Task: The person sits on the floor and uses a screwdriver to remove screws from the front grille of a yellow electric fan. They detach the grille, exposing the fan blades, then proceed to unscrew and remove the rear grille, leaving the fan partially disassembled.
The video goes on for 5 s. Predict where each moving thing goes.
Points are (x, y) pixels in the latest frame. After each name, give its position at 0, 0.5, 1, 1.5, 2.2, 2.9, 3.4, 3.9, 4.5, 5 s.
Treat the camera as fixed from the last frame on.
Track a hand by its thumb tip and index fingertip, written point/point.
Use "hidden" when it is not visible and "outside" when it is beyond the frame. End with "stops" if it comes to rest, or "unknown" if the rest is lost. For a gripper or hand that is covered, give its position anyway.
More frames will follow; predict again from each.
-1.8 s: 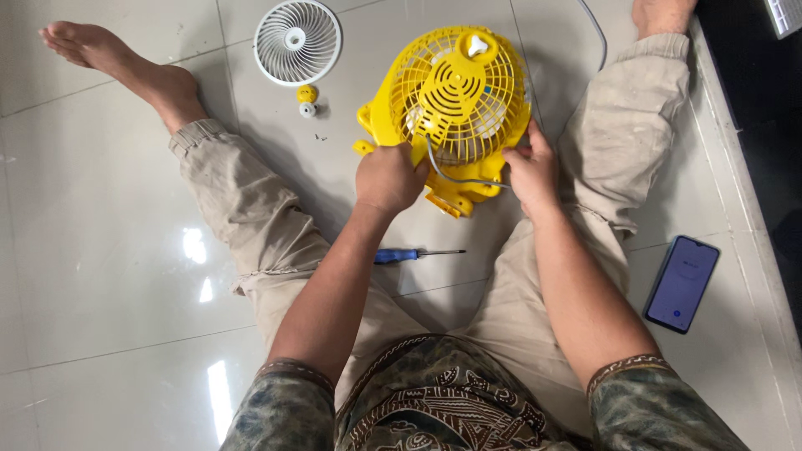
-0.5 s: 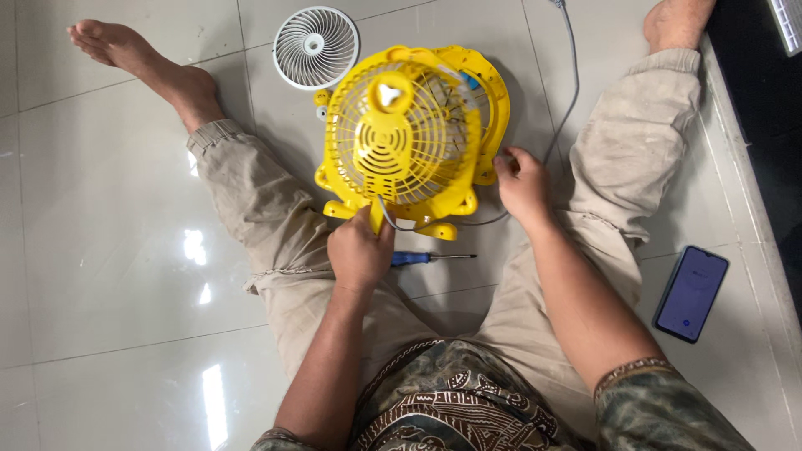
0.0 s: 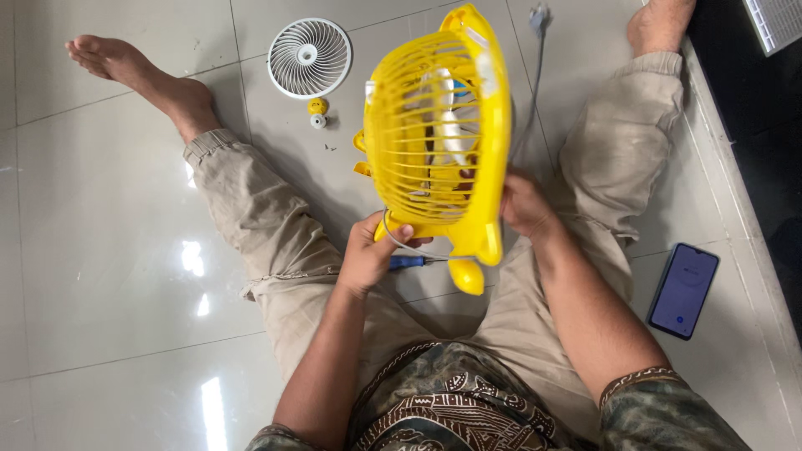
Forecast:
yellow fan housing with white blades: (436, 135) (396, 144) (366, 121) (375, 154) (428, 138) (463, 148) (406, 144) (391, 131) (428, 142) (419, 146)
yellow spoked front grille: (454, 119) (454, 119) (454, 119) (454, 119) (454, 119) (454, 119) (445, 114) (505, 38) (495, 32) (482, 48)
left hand: (409, 226)/(417, 219) (399, 235)/(409, 217) (386, 200)/(396, 186) (380, 214)/(390, 193) (399, 201)/(429, 203) (447, 239)/(462, 230) (401, 230)/(415, 208) (379, 226)/(410, 195) (412, 228)/(438, 217) (411, 225)/(435, 234)
right hand: (492, 165)/(469, 166) (483, 177)/(460, 171) (499, 165)/(487, 155) (497, 143)/(477, 139) (499, 155)/(487, 150) (519, 165)/(490, 167) (488, 157)/(484, 161) (537, 86)/(533, 87) (526, 68)/(512, 78) (486, 153)/(477, 154)

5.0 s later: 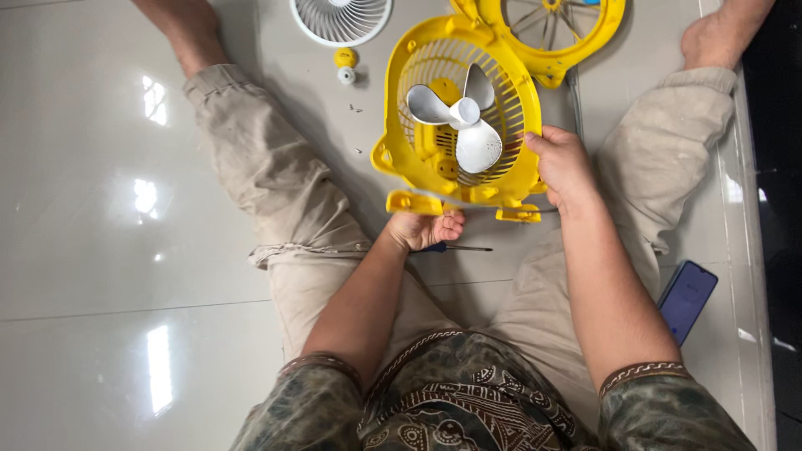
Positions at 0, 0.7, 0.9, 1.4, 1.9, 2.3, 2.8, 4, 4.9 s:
yellow fan housing with white blades: (460, 116) (478, 121) (471, 131) stops
blue-handled screwdriver: (444, 247) (444, 247) (444, 247) (444, 247) (444, 247) (444, 247) (444, 247) (434, 260) (605, 162)
left hand: (437, 196)/(458, 209) (393, 188)/(410, 189) (376, 169)/(389, 169) (388, 160)/(392, 158) (387, 162)/(391, 159) (388, 159)/(392, 157) (380, 125)/(377, 120) (420, 197)/(403, 173) (396, 169)/(403, 169)
right hand: (527, 134)/(517, 134) (553, 130)/(541, 131) (549, 134)/(538, 137) (542, 134)/(530, 135) (542, 133)/(531, 135) (536, 136)/(533, 134) (500, 56)/(495, 39) (451, 264)/(441, 254) (589, 149)/(581, 145)

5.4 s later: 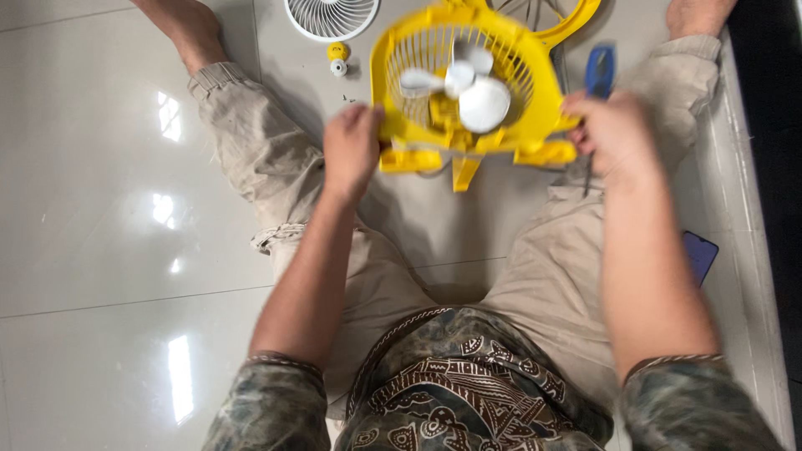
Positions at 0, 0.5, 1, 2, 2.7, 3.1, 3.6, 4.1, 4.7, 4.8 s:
yellow fan housing with white blades: (464, 88) (507, 13) (513, 127) (511, 144) stops
blue-handled screwdriver: (595, 103) (673, 53) (622, 143) (682, 161) (660, 150) (516, 119) (435, 263) (443, 272) (434, 259) (431, 213)
left hand: (376, 109)/(383, 123) outside (435, 139)/(449, 145) (460, 73)/(465, 66) (413, 93)/(412, 95) (384, 145)/(382, 132) (387, 170)/(391, 161) (381, 173)/(377, 161) (374, 138)/(374, 134) (370, 125)/(369, 121)
right hand: (569, 105)/(571, 102) outside (603, 153)/(599, 158) (703, 143)/(672, 129) (673, 130)/(641, 120) (486, 109)/(486, 118) (446, 273)/(442, 268) (448, 279)/(442, 272) (430, 275)/(443, 271) (432, 237)/(444, 232)

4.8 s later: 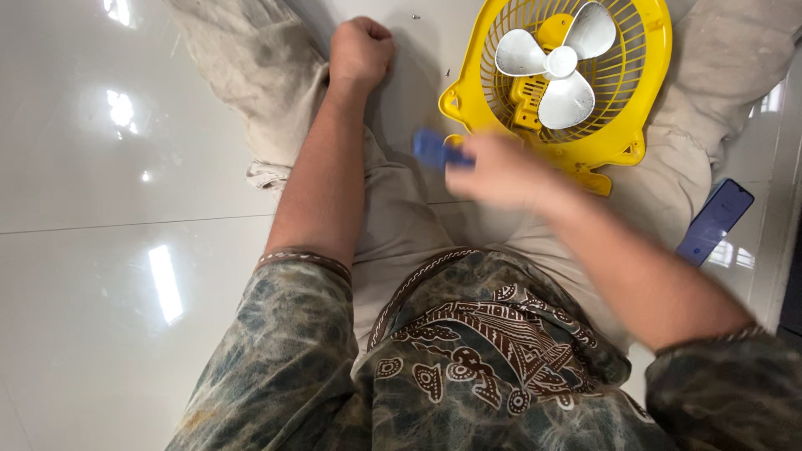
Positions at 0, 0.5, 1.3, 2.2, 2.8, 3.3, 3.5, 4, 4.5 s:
yellow fan housing with white blades: (561, 70) (561, 70) (561, 70) (561, 70) (561, 70) (561, 70) (561, 70) (543, 88) (505, 88)
blue-handled screwdriver: (454, 154) outside outside outside outside outside outside outside (626, 61)
small metal screws: (379, 3) (379, 3) (379, 3) outside outside outside outside (393, 16) (393, 16)
left hand: (388, 44)/(387, 39) (402, 18)/(402, 19) (438, 67)/(435, 62) (408, 19)/outside (406, 40)/outside (395, 0)/outside outside (464, 77)/(461, 85) (422, 88)/(424, 99)
right hand: (457, 180)/(469, 176) outside outside outside outside outside outside outside (664, 30)/(602, 46)

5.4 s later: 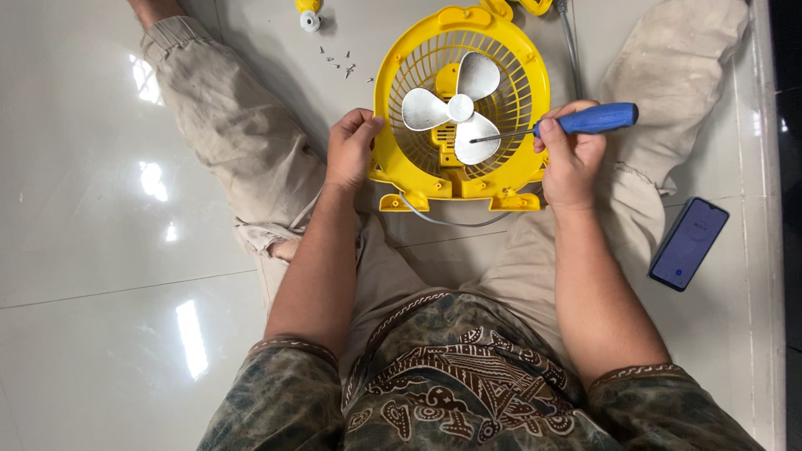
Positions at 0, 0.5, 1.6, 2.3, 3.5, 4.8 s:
yellow fan housing with white blades: (460, 110) (461, 112) (477, 123) (449, 113) outside outside
yellow spoked front grille: (524, 6) hidden outside outside outside (440, 150)
blue-handled screwdriver: (560, 125) (559, 138) outside outside outside (475, 159)
left hand: (377, 118)/(381, 127) (368, 101)/(380, 114) (395, 231)/(380, 215) (395, 203)/(418, 195) outside (378, 139)/(380, 138)
right hand: (545, 120)/(557, 119) (529, 140)/(551, 131) outside outside outside (457, 196)/(464, 155)

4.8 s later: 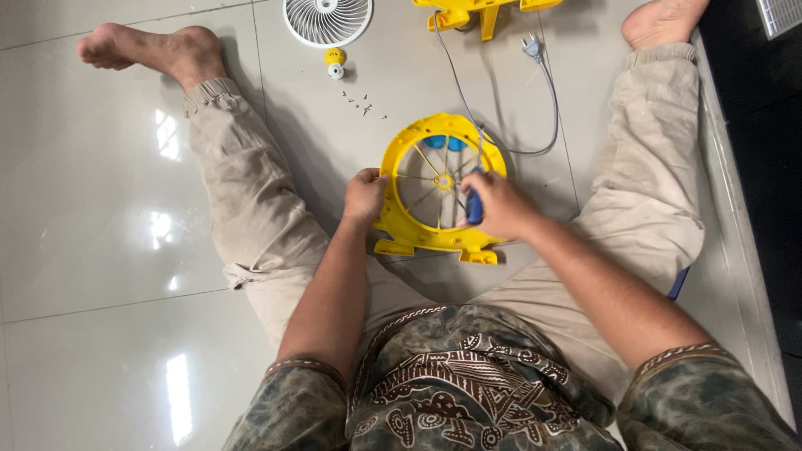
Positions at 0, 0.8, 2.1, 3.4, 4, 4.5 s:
yellow spoked front grille: (442, 183) (439, 187) (440, 199) stops
blue-handled screwdriver: (475, 190) (523, 129) (552, 169) (527, 165) (514, 160) (489, 203)
left hand: (384, 175)/(386, 174) (372, 173)/(367, 159) (376, 186)/(378, 180) (384, 171)/(380, 169) stops
right hand: (460, 225)/(464, 187) (519, 155)/(514, 129) (554, 163)/(553, 160) (514, 182)/(518, 167) (513, 177)/(521, 146) (490, 206)/(488, 191)

